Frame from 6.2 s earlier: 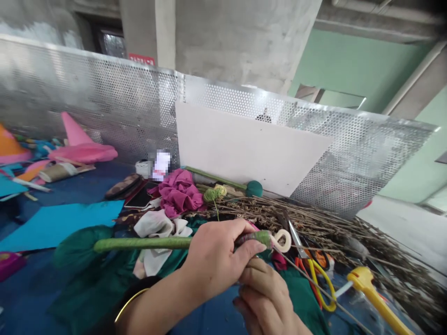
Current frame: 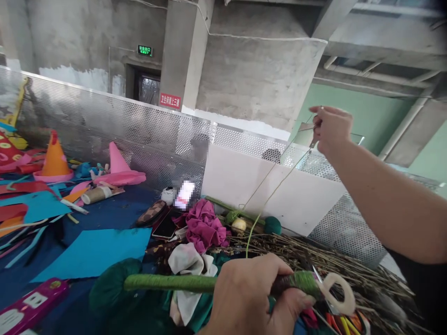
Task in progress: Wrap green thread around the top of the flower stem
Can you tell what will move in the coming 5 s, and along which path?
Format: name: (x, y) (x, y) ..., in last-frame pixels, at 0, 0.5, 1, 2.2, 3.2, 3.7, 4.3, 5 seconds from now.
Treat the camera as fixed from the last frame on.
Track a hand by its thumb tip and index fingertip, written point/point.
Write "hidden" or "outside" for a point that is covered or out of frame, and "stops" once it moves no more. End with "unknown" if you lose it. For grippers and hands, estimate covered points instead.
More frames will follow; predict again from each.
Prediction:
green-wrapped flower stem with white loop: (208, 284) (210, 284) (217, 286) (232, 272) (234, 275) (240, 291) (242, 293) (236, 280)
strand of green thread: (283, 181) (342, 186) hidden (320, 299) (313, 292) (319, 307) (327, 309) (355, 327)
left hand: (299, 296)/(292, 288) (297, 289)/(292, 288) (301, 283)/(292, 286) (303, 267)/(292, 269) (301, 289)/(302, 282) (311, 325)/(305, 318) (316, 333)/(313, 322) (303, 286)/(308, 278)
right hand: (319, 111)/(311, 112) (419, 80)/(399, 86) unknown

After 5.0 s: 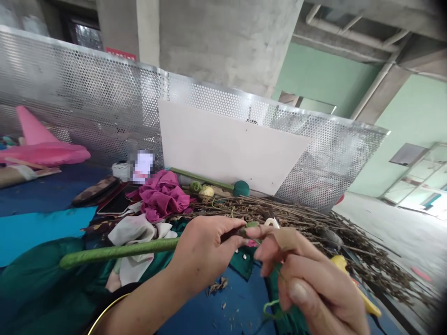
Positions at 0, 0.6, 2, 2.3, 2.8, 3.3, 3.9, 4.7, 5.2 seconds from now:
green-wrapped flower stem with white loop: (166, 245) (164, 246) (171, 251) (177, 254) (175, 252) (155, 243) (149, 247) (148, 263) (158, 289)
strand of green thread: (274, 265) (252, 248) (254, 238) (258, 247) (260, 239) (249, 239) (245, 242) (242, 251) (240, 294)
left hand: (243, 237)/(251, 229) (243, 240)/(243, 237) (248, 254)/(247, 255) (252, 263)/(251, 259) (251, 252)/(256, 247) (238, 230)/(235, 226) (237, 236)/(235, 241) (231, 271)/(228, 272) (231, 318)/(229, 314)
right hand: (289, 286)/(284, 312) (282, 286)/(266, 318) (247, 216)/(248, 235) (253, 217)/(256, 240) (269, 236)/(273, 257) (248, 256)/(256, 272) (242, 247)/(248, 276) (233, 266)/(245, 279) (242, 284)/(257, 297)

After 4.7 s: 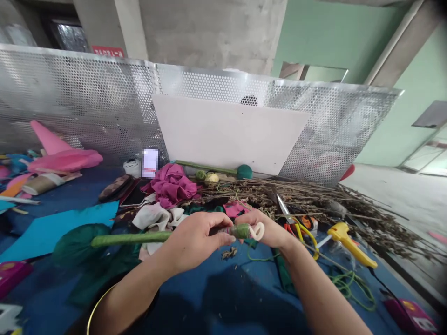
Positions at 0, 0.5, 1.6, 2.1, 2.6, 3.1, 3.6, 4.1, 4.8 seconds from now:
green-wrapped flower stem with white loop: (165, 236) (177, 257) (175, 255) (173, 260) (176, 252) (167, 226) (172, 220) (184, 216) (178, 219)
strand of green thread: (243, 223) (244, 257) (249, 271) (248, 270) (249, 265) (244, 218) (249, 215) (254, 216) (247, 220)
left hand: (233, 239)/(231, 240) (238, 273)/(237, 272) (238, 270)/(239, 266) (241, 270)/(243, 264) (240, 259)/(242, 253) (234, 211)/(239, 207) (235, 214)/(239, 210) (240, 212)/(246, 208) (241, 214)/(246, 215)
right hand: (235, 235)/(247, 245) (246, 249)/(258, 257) (248, 283)/(252, 290) (249, 278)/(250, 283) (253, 276)/(256, 293) (248, 226)/(246, 226) (253, 225)/(250, 242) (256, 225)/(267, 250) (251, 220)/(251, 242)

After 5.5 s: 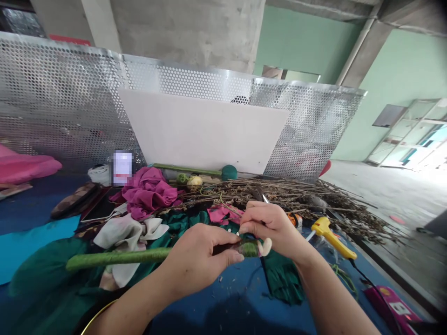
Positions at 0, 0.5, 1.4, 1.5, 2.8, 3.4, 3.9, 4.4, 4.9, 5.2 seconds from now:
green-wrapped flower stem with white loop: (165, 254) (161, 254) (145, 245) (145, 244) (141, 246) (162, 250) (161, 251) (163, 250) (148, 243) (141, 245)
strand of green thread: (240, 235) (241, 233) (235, 230) (235, 230) (232, 236) (237, 235) (238, 235) (237, 236) (234, 231) (231, 234)
left hand: (239, 254)/(233, 266) (236, 252)/(241, 257) (218, 230)/(227, 228) (220, 230)/(229, 227) (220, 234)/(225, 234) (235, 247)/(232, 251) (236, 252)/(241, 246) (236, 246)/(243, 243) (224, 227)/(231, 217) (217, 237)/(218, 229)
right hand: (239, 223)/(241, 235) (245, 222)/(253, 244) (238, 241)/(234, 238) (238, 242)/(232, 241) (230, 236)/(229, 249) (232, 224)/(243, 236) (238, 224)/(247, 240) (240, 232)/(251, 243) (238, 246)/(237, 238) (236, 249)/(227, 248)

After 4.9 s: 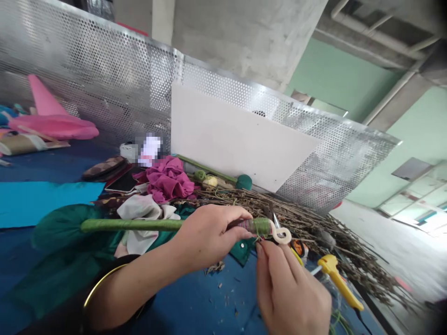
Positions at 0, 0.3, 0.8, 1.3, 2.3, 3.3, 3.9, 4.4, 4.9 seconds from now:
green-wrapped flower stem with white loop: (176, 225) (172, 224) (173, 221) (171, 221) (175, 230) (186, 238) (178, 229) (177, 227) (171, 224)
left hand: (250, 231)/(254, 224) (242, 239)/(243, 232) (244, 234)/(247, 231) (243, 235)/(246, 230) (250, 253)/(243, 273) (253, 251)/(260, 251) (246, 228)/(251, 222) (244, 229)/(245, 223) (246, 226)/(245, 227)
right hand: (259, 253)/(258, 246) (259, 256)/(250, 252) (253, 248)/(243, 259) (254, 248)/(246, 264) (256, 239)/(253, 252) (268, 238)/(267, 249) (261, 243)/(255, 246) (259, 251)/(248, 243) (253, 248)/(243, 253)

